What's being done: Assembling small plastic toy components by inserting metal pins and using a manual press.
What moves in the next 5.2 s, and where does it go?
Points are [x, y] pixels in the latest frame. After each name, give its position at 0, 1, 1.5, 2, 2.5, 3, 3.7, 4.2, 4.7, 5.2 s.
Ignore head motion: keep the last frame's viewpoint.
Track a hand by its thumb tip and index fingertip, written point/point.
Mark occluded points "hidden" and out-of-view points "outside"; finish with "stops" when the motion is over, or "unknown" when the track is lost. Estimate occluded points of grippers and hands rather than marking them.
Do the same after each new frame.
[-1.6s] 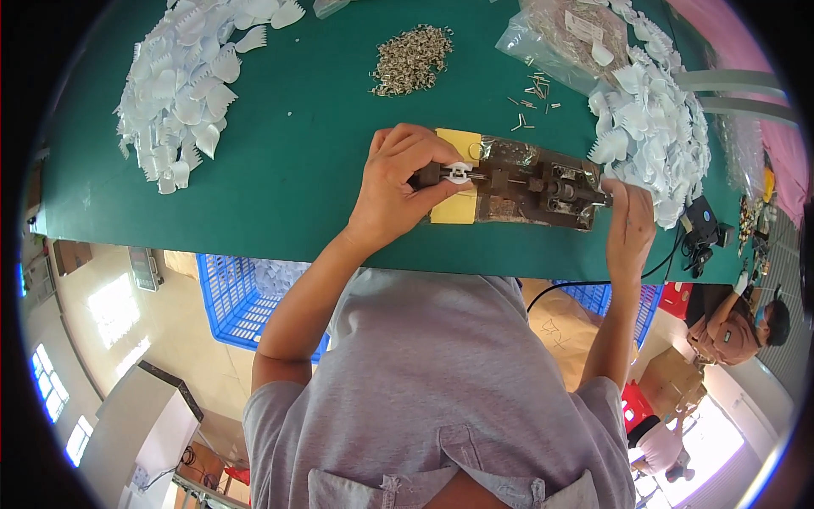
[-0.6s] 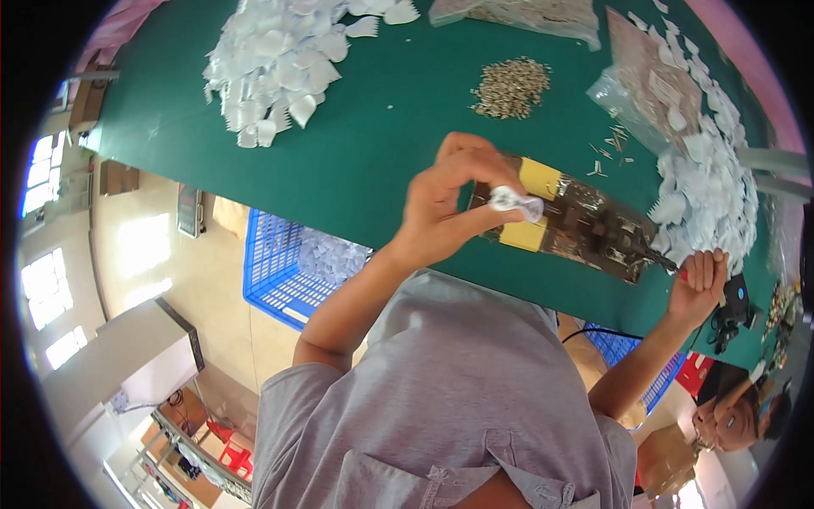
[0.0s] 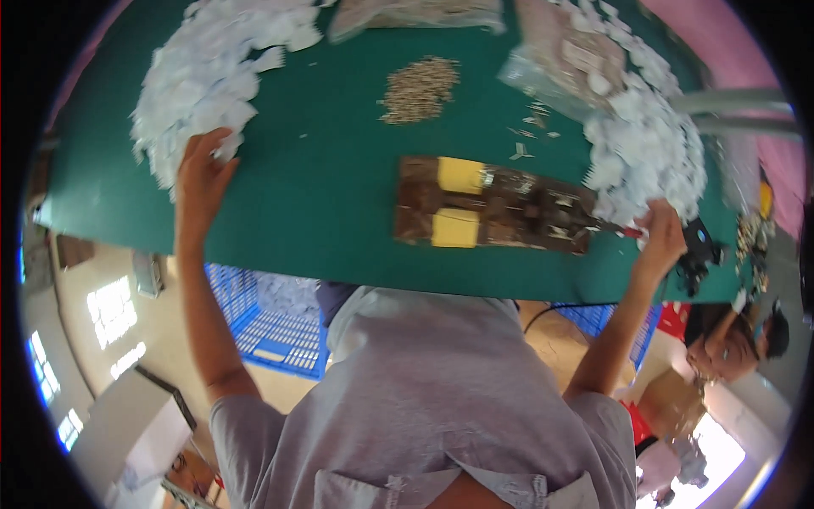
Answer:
white toothed plastic clip half: [225, 146] [448, 220] [461, 209] stops
white toothed plastic clip half: [599, 84] [605, 83] [460, 176] [455, 192] [455, 192] stops
thin metal pin: hidden hidden hidden hidden hidden hidden hidden [487, 181] [487, 202] [486, 204]
left hand: [230, 162]/[229, 131] [439, 234]/[461, 214] [450, 212]/[451, 158] [454, 217]/[459, 181] [458, 213]/[456, 181] [459, 216]/[457, 192] stops
right hand: [660, 203]/[647, 202] [603, 90]/[600, 76] [479, 185]/[484, 176] [481, 203]/[490, 199] [476, 197]/[478, 190] [484, 212]/[487, 194] [531, 159]/[533, 150] [511, 189]/[498, 176] [494, 208]/[493, 199] [495, 153]/[498, 132]

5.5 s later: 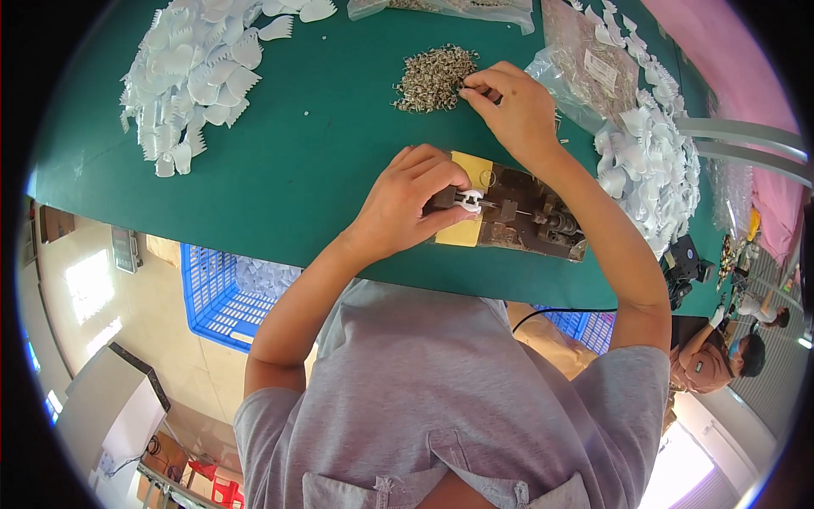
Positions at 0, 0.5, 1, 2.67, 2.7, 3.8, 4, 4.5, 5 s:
small metal spring: hidden [455, 93] [485, 163] [472, 194] [473, 194] [463, 198] stops
right hand: [466, 95]/[469, 87] [464, 98]/[465, 90] [489, 163]/[488, 163] [479, 201]/[486, 198] [480, 201]/[487, 198] [608, 242]/[611, 228] [607, 243]/[610, 229] [608, 245]/[613, 229] [481, 205]/[483, 192]

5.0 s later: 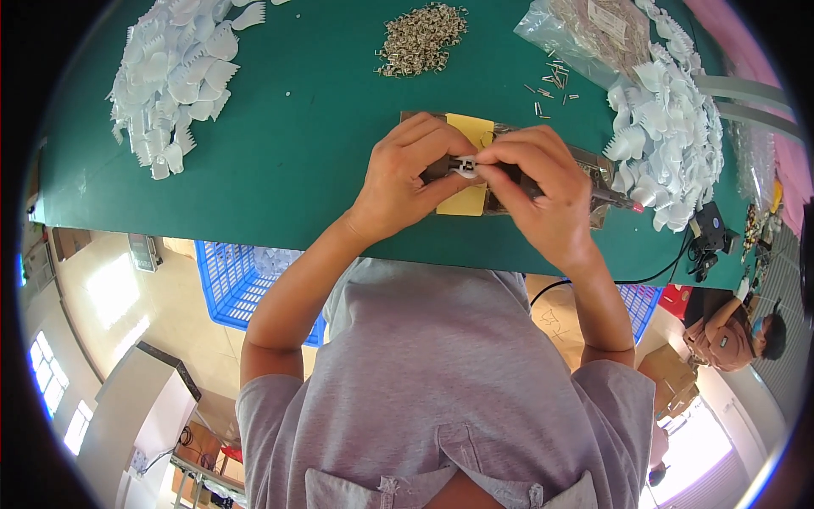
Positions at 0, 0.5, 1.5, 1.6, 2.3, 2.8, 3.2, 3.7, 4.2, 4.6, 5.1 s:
white toothed plastic clip half: hidden hidden hidden hidden [395, 128] [452, 188] [453, 209] [458, 192] [463, 176] stops
white toothed plastic clip half: hidden hidden hidden hidden hidden hidden [637, 144] [552, 118] [462, 129] [469, 136] [464, 160]
left hand: [473, 178]/[465, 157] [464, 177]/[465, 158] [247, 243]/[236, 220] [216, 183]/[201, 167] [366, 164]/[375, 147] [423, 171]/[456, 146] [435, 213]/[443, 199] [440, 201]/[468, 180] [448, 173]/[449, 143] [449, 180]/[455, 152] [442, 181]/[447, 145]
right hand: [484, 172]/[485, 158] [651, 203]/[645, 198] [678, 192]/[665, 186] [679, 195]/[667, 188] [512, 159]/[500, 137] [467, 172]/[447, 172] [640, 148]/[645, 129] [564, 126]/[551, 101] [476, 123]/[471, 114] [483, 128]/[482, 122] [489, 166]/[485, 155]

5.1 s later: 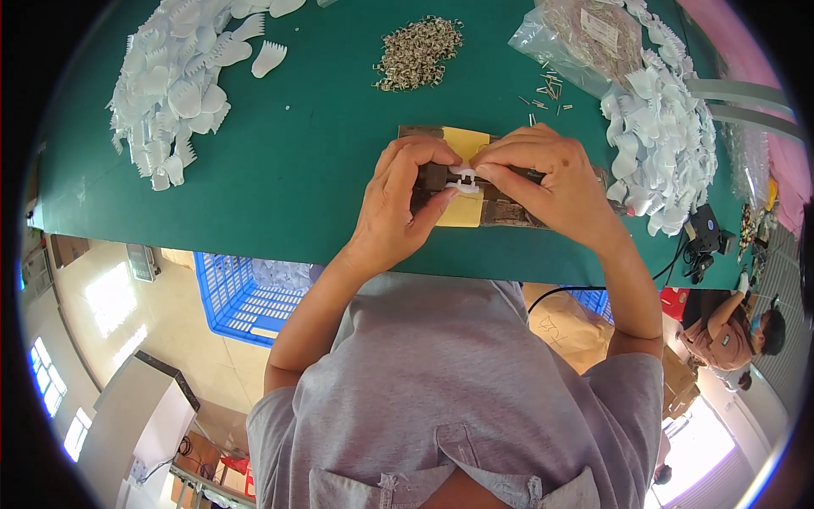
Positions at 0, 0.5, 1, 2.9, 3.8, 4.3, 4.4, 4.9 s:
thin metal pin: hidden hidden [541, 123] [488, 182] [488, 182] hidden hidden hidden
small metal spring: hidden hidden hidden hidden [470, 93] [468, 178] stops
left hand: [441, 192]/[446, 157] [449, 191]/[452, 157] [448, 191]/[454, 163] [457, 188]/[455, 168] [462, 193]/[460, 170] stops
right hand: [488, 178]/[484, 167] [481, 177]/[475, 166] [547, 121]/[547, 122] [485, 129]/[485, 115] [472, 96]/[482, 93] [479, 176]/[481, 171] stops

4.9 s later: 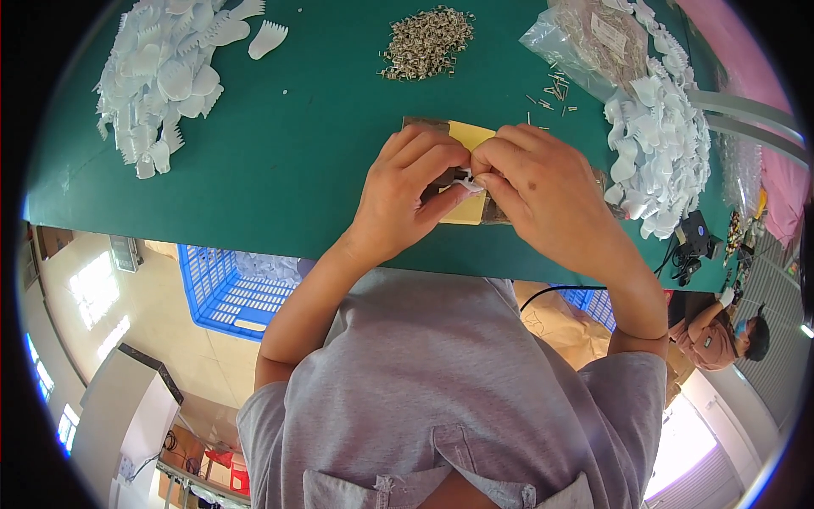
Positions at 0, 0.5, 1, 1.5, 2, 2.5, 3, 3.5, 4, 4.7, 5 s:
white toothed plastic clip half: [471, 186] [468, 186] [468, 184] [470, 182] [469, 183] [461, 183] [460, 183] [457, 181] [455, 177] [451, 179] [457, 176]
small metal spring: [473, 176] [472, 173] [469, 169] [473, 174] [469, 173] [467, 175] [465, 176] [459, 175] [456, 172] hidden hidden
right hand: [483, 175]/[488, 171] [485, 177]/[493, 173] [477, 165]/[488, 147] [490, 172]/[493, 159] [477, 172]/[486, 160] [469, 174]/[484, 164] [477, 169]/[482, 162] [488, 172]/[490, 165] [617, 229]/[624, 203] [624, 204]/[619, 204] [655, 194]/[629, 203]

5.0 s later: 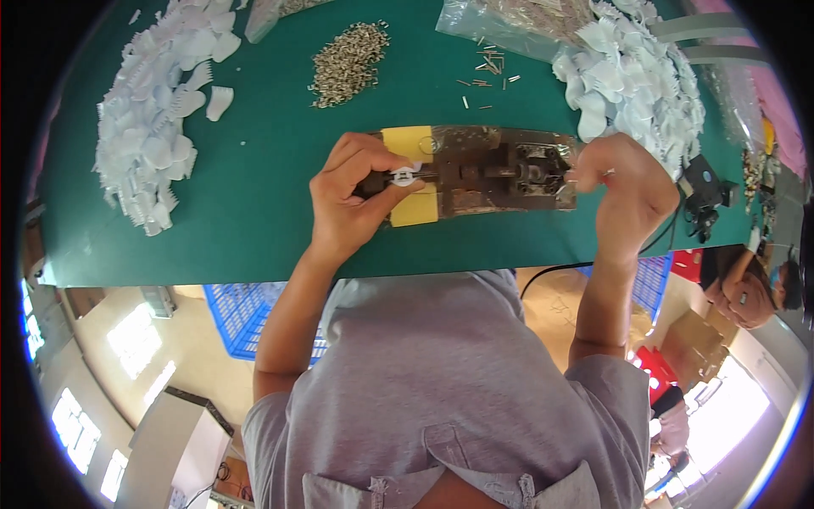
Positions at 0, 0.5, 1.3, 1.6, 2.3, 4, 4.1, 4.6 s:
red-tipped press lever: [579, 176] [612, 177] [596, 174] stops
white toothed plastic clip half: [403, 181] [296, 264] hidden hidden hidden hidden hidden hidden
white toothed plastic clip half: [404, 171] [295, 253] hidden hidden hidden hidden hidden hidden
white toothed plastic clip half: [220, 103] [220, 103] [220, 103] [219, 102] hidden [398, 188] stops
white toothed plastic clip half: hidden hidden hidden [563, 69] [452, 123] [405, 168] stops
left hand: [413, 182]/[403, 165] [299, 275]/[280, 245] [212, 104]/[211, 90] [223, 111]/[222, 94] [400, 243]/[418, 222] [404, 192]/[394, 140] stops
right hand: [611, 141]/[585, 160] [677, 140]/[659, 154] [543, 75]/[543, 68] [556, 77]/[569, 73] [481, 126]/[480, 117] [433, 189]/[425, 175] [433, 187]/[425, 166] [428, 190]/[423, 178]

